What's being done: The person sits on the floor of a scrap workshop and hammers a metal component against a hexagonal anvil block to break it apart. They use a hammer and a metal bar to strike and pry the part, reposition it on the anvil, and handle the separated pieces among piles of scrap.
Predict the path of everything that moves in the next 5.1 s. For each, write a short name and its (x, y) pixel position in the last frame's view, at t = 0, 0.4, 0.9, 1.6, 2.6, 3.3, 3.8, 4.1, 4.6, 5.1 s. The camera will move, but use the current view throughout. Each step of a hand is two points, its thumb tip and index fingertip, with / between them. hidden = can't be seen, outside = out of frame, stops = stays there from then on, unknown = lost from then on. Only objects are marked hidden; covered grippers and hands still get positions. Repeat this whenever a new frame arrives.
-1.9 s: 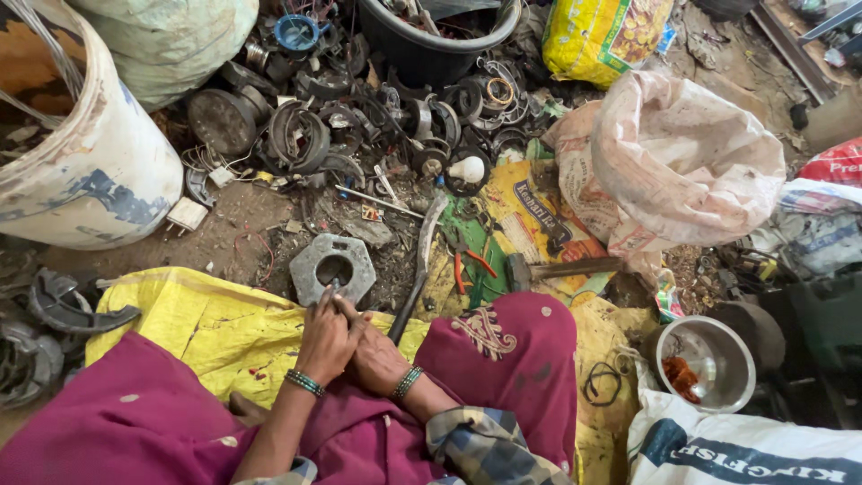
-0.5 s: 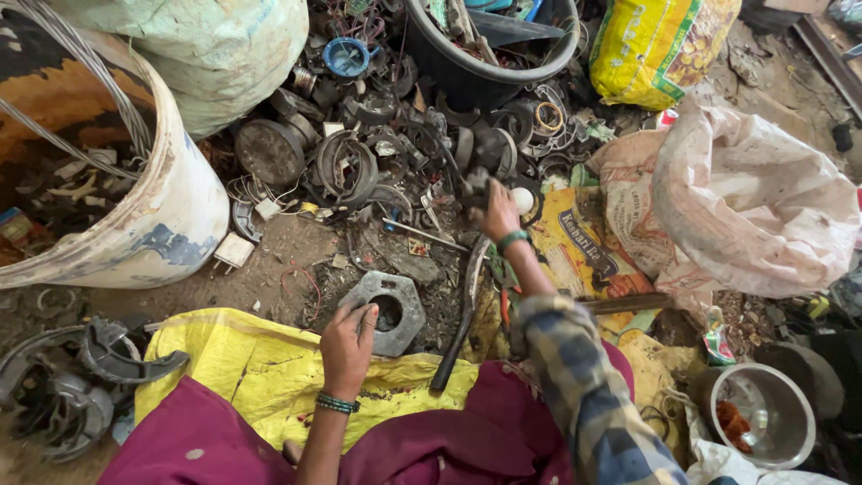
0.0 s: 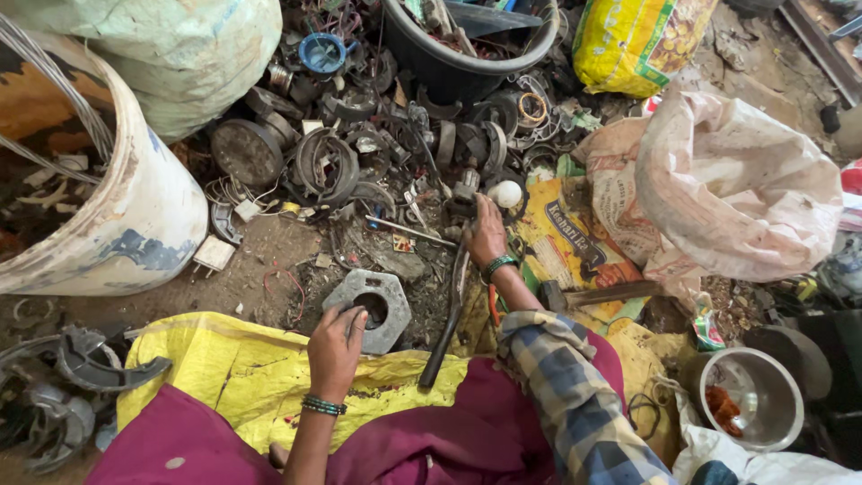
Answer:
motor rotor with metal end housing: (466, 190) (466, 190) (465, 198) (407, 318) (392, 320) (404, 316) (405, 320) (401, 318) (392, 316) (389, 315)
left hand: (364, 314)/(359, 307) (366, 327)/(361, 319) (367, 327)/(362, 318) (369, 312)/(368, 297) (389, 321)/(346, 279) (404, 330)/(373, 281) (409, 333)/(383, 285) (404, 329)/(375, 283) (381, 316)/(353, 289) (364, 309)/(348, 290)
right hand: (462, 222)/(477, 181) (470, 202)/(478, 185) (485, 188)/(490, 185) (436, 308)/(430, 300) (446, 298)/(435, 287) stops

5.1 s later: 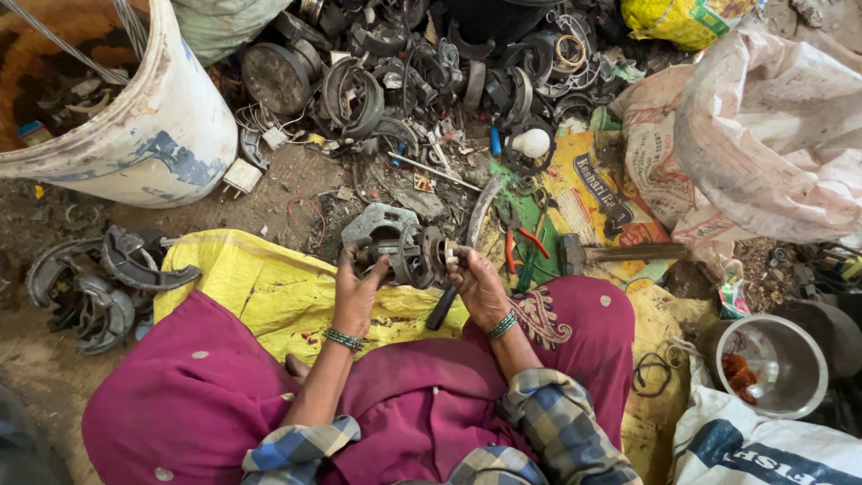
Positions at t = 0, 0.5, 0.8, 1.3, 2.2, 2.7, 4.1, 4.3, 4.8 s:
motor rotor with metal end housing: (411, 256) (411, 255) (409, 256) (394, 286) (395, 283) (400, 284) (397, 286) (400, 279) (408, 277)
left hand: (387, 259)/(373, 240) (385, 260)/(373, 246) (379, 255)/(371, 245) (364, 248)/(364, 237) (374, 252)/(356, 226) (379, 249)/(328, 219) (356, 264)/(363, 254) (347, 261)/(357, 257) (356, 256)/(366, 251)
right hand: (473, 251)/(455, 248) (471, 250)/(454, 246) (472, 253)/(452, 246) (455, 286)/(436, 288) (439, 286)/(420, 267) (432, 299)/(414, 264) (423, 327)/(418, 259) (424, 318)/(426, 251) (433, 309)/(438, 258)

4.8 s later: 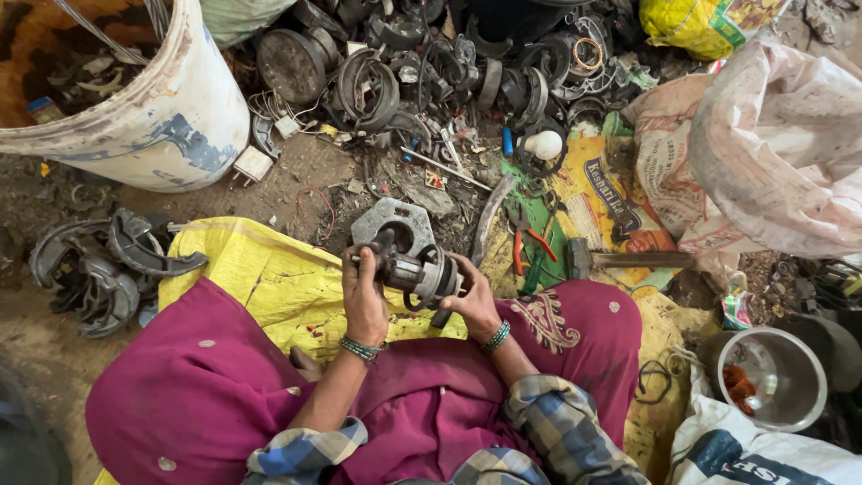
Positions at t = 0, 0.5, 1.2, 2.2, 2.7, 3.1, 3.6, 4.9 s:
left hand: (361, 250)/(372, 246) (369, 251)/(379, 250) (369, 250)/(381, 242) (345, 251)/(359, 243) (358, 251)/(371, 246) (343, 249)/(355, 245) (353, 243)/(365, 244) (401, 286)/(393, 259)
right hand: (437, 306)/(443, 256) (428, 315)/(452, 255) (428, 312)/(463, 249) (425, 312)/(453, 246) (429, 317)/(456, 249) (430, 309)/(443, 246) (435, 301)/(441, 246) (470, 268)/(461, 233)

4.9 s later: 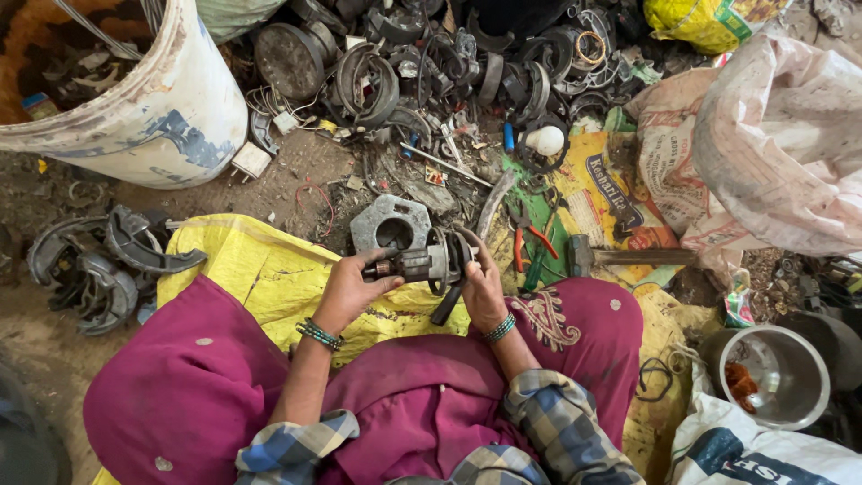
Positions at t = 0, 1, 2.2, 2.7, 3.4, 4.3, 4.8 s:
motor rotor with metal end housing: (423, 261) (360, 205) (372, 191) (372, 187) (376, 185) (369, 189) (364, 187)
long curved metal bar: (481, 234) (481, 234) (476, 233) (495, 240) (447, 162) (702, 93) (434, 153)
left hand: (401, 282)/(393, 255) (329, 211)/(338, 226) (350, 193)/(353, 196) (352, 191)/(352, 196) (356, 195)/(347, 196) (348, 196)/(351, 224) (344, 194)/(348, 221)
right hand: (471, 265)/(462, 230) (491, 245)/(508, 236) (441, 250)/(480, 231) (477, 236)/(476, 240) (459, 238)/(467, 232) (527, 231)/(532, 224) (450, 239)/(459, 228)

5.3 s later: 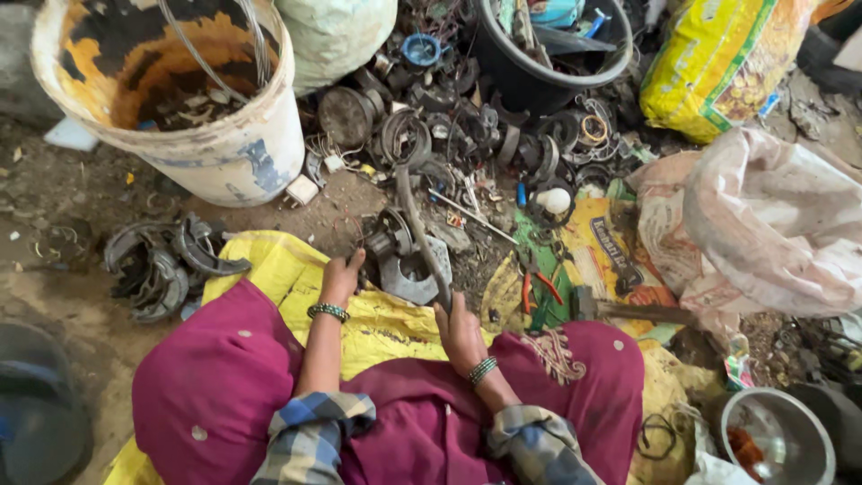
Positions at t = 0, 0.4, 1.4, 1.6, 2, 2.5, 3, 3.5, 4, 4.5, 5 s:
motor rotor with metal end housing: (385, 238) (387, 236) (385, 252) (384, 250) (380, 253) (375, 253) (373, 256) (367, 259) (368, 257) (381, 251) (381, 262)
long curved metal bar: (422, 242) (529, 203) (696, 181) (443, 203) (644, 160) (459, 222) (410, 251) (710, 230) (483, 169) (482, 254) (453, 265)
left hand: (371, 237)/(364, 240) (366, 243)/(365, 271) (365, 256)/(354, 250) (364, 256)/(357, 246) (360, 259)/(350, 249) (352, 258)/(343, 248) (350, 260)/(345, 248) (345, 264)/(340, 253) (346, 260)/(343, 250) (356, 257)/(348, 246) (363, 278)/(343, 254)
right hand: (436, 305)/(447, 296) (479, 291)/(485, 288) (569, 280)/(569, 274) (463, 277)/(470, 278) (571, 254)/(562, 255) (466, 298)/(470, 303) (437, 294)/(445, 291) (597, 289)/(581, 274) (473, 274)/(474, 278) (473, 322)/(475, 327) (458, 330)/(461, 332)

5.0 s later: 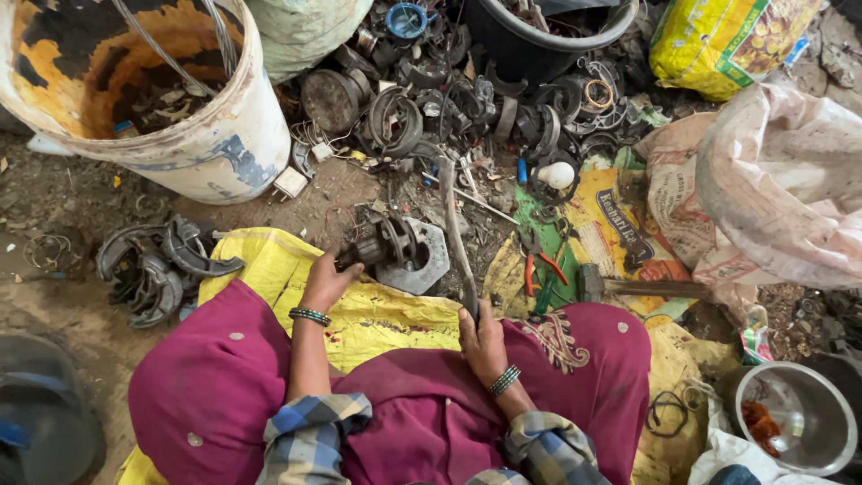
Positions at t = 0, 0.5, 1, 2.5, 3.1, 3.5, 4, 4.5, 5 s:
motor rotor with metal end housing: (382, 245) (393, 262) (390, 245) (402, 253) stops
long curved metal bar: (455, 245) (451, 246) (448, 246) (671, 165) (656, 203) (452, 261) (748, 263) (723, 189) (548, 225)
left hand: (365, 263)/(343, 239) (371, 278)/(368, 250) (373, 258)/(371, 248) (379, 275)/(367, 257) (374, 274)/(364, 256) stops
right hand: (463, 311)/(466, 313) (460, 309)/(463, 308) (455, 307)/(459, 308) (602, 279)/(580, 273) (620, 274)/(587, 278) (481, 286)/(476, 302) (646, 289)/(603, 281) (639, 265)/(603, 262) (534, 270)/(517, 288)

